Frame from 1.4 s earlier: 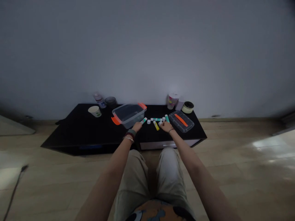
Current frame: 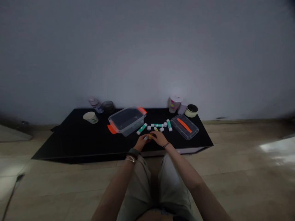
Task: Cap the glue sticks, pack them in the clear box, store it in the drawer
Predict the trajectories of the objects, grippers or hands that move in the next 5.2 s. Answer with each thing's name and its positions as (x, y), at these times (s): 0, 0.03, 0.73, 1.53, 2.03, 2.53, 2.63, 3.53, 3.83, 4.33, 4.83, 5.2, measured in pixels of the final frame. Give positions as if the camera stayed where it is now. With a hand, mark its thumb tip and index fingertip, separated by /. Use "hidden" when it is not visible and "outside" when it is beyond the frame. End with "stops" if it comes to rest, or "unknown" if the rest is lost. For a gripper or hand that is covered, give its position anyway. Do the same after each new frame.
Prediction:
yellow glue stick: (156, 129) (156, 129) (156, 133) (157, 136) (155, 142) (155, 139) (159, 135) (160, 138) (160, 141) (158, 147) (127, 118) (126, 124)
yellow glue cap: (149, 136) (149, 136) (147, 132) (154, 133) (154, 135) (153, 138) (158, 133) (157, 136) (157, 139) (156, 140) (123, 113) hidden
left hand: (150, 134)/(151, 135) (150, 134)/(150, 135) (146, 130)/(147, 131) (154, 130)/(155, 132) (160, 129)/(165, 132) (154, 127)/(158, 127) (157, 130)/(158, 128) (160, 135)/(161, 132) (159, 137)/(159, 135) (158, 141)/(159, 137) (126, 113)/(123, 111) (129, 123)/(126, 122)
right hand: (150, 136)/(149, 134) (151, 135)/(150, 133) (156, 137)/(157, 137) (153, 139)/(153, 134) (153, 143)/(155, 141) (152, 142)/(153, 142) (153, 138)/(155, 140) (155, 139)/(157, 141) (152, 145)/(156, 146) (153, 145)/(156, 149) (171, 139)/(169, 142) (172, 140)/(172, 141)

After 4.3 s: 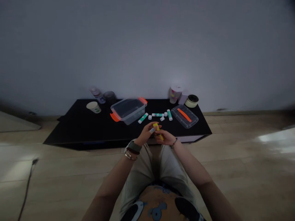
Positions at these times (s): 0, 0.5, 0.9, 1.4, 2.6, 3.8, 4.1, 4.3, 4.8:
yellow glue stick: (159, 132) (129, 107) (128, 113) (126, 120) stops
yellow glue cap: (156, 125) (124, 101) hidden hidden (124, 115) stops
green and white glue stick: (143, 118) (143, 118) (143, 118) (143, 118) (153, 122) (157, 126) stops
white glue cap: (150, 117) (150, 117) (150, 117) (150, 117) (150, 117) (151, 117) (154, 119) stops
left hand: (158, 126)/(159, 124) (127, 102)/(125, 100) (130, 113)/(127, 112) (135, 104)/(133, 104) (153, 124)/(153, 121) (151, 116)/(152, 118) (155, 120)/(155, 118) (157, 123)/(156, 119) (156, 114)/(160, 115)
right hand: (154, 131)/(156, 134) (171, 127)/(169, 129) (172, 128)/(171, 129) (171, 128)/(170, 128) (158, 124)/(157, 124) (154, 127)/(155, 128) (154, 128)/(155, 127) (156, 127)/(157, 125) (152, 127)/(156, 127)

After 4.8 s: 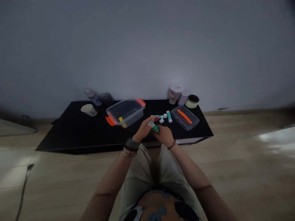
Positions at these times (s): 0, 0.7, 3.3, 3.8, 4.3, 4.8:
green and white glue stick: (156, 129) (157, 128) (127, 118) (127, 121) (125, 120) (125, 120)
white glue cap: (152, 125) hidden (125, 113) (124, 114) stops
left hand: (155, 119)/(159, 119) (157, 121)/(161, 118) (125, 116)/(125, 112) (126, 118)/(125, 117) unknown
right hand: (151, 132)/(155, 131) (151, 132)/(157, 130) (157, 141)/(157, 142) (156, 141)/(156, 143) (156, 138)/(157, 139) (159, 118)/(159, 115)

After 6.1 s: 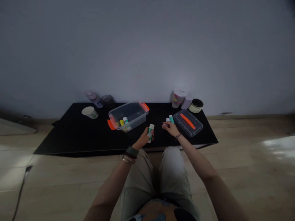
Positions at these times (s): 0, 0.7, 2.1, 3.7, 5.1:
green and white glue stick: (150, 134) (155, 136) (158, 138) hidden (132, 122)
white glue cap: (164, 126) (161, 128) (161, 131) hidden (130, 117)
white glue cap: (168, 120) (168, 120) (168, 120) (168, 120) (153, 127)
left hand: (155, 130)/(153, 130) (159, 134)/(158, 137) (163, 137)/(161, 135) unknown
right hand: (162, 126)/(162, 124) (159, 129)/(158, 125) (162, 124)/(161, 128) (163, 131)/(166, 136) (154, 129)/(152, 125)

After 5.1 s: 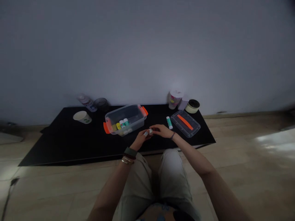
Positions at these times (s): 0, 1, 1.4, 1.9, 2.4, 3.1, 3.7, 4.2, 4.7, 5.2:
green and white glue stick: (169, 123) (161, 128) (158, 131) (155, 136) (155, 141) (161, 132) (160, 136) (164, 140) (166, 133) (158, 124)
white glue cap: (151, 131) (147, 126) (152, 129) (151, 135) (153, 131) (157, 125) (156, 128) (160, 130) (163, 123) (154, 117)
clear box with orange latches: (126, 120) (126, 120) (126, 120) (126, 120) (126, 120) (126, 120) (126, 120) (126, 120) (129, 121) (150, 126)
left hand: (151, 130)/(151, 131) (146, 125)/(147, 123) (152, 128)/(151, 126) (152, 122)/(155, 122) (160, 127)/(164, 128) (161, 128)/(159, 122) (158, 130)/(161, 123) (144, 126)/(144, 119) (127, 132)/(130, 129) (145, 138)/(150, 137)
right hand: (151, 132)/(149, 128) (159, 134)/(159, 131) (156, 134)/(158, 130) (155, 137)/(156, 133) (154, 141)/(155, 138) (154, 136)/(159, 138) (152, 139)/(157, 142) (155, 138)/(160, 141) (163, 127)/(163, 131) (155, 123)/(158, 121)

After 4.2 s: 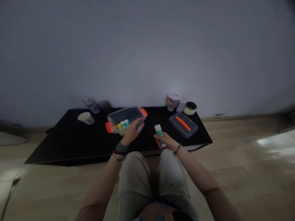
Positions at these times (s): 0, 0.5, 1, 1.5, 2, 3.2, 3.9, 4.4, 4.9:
green and white glue stick: (161, 136) (163, 131) (156, 124) (156, 128) (156, 131) (164, 132) stops
white glue cap: (158, 128) (161, 122) (153, 117) (154, 122) (155, 127) (163, 126) (163, 126) hidden hidden
clear box with orange latches: (126, 121) (129, 121) (149, 126) (155, 127) stops
clear lid with orange handle: (183, 124) (183, 124) (183, 124) (183, 124) (183, 124) (184, 126) (167, 120) (156, 126) (156, 126)
left hand: (143, 126)/(143, 120) (128, 131)/(130, 129) (144, 137)/(149, 136) (151, 138)/(154, 138) (152, 139)/(154, 138) (154, 139)/(154, 138) (140, 123)/(141, 119) (138, 124)/(138, 122) (139, 127)/(138, 120)
right hand: (153, 135)/(157, 139) (160, 125)/(161, 130) (153, 123)/(157, 121) unknown

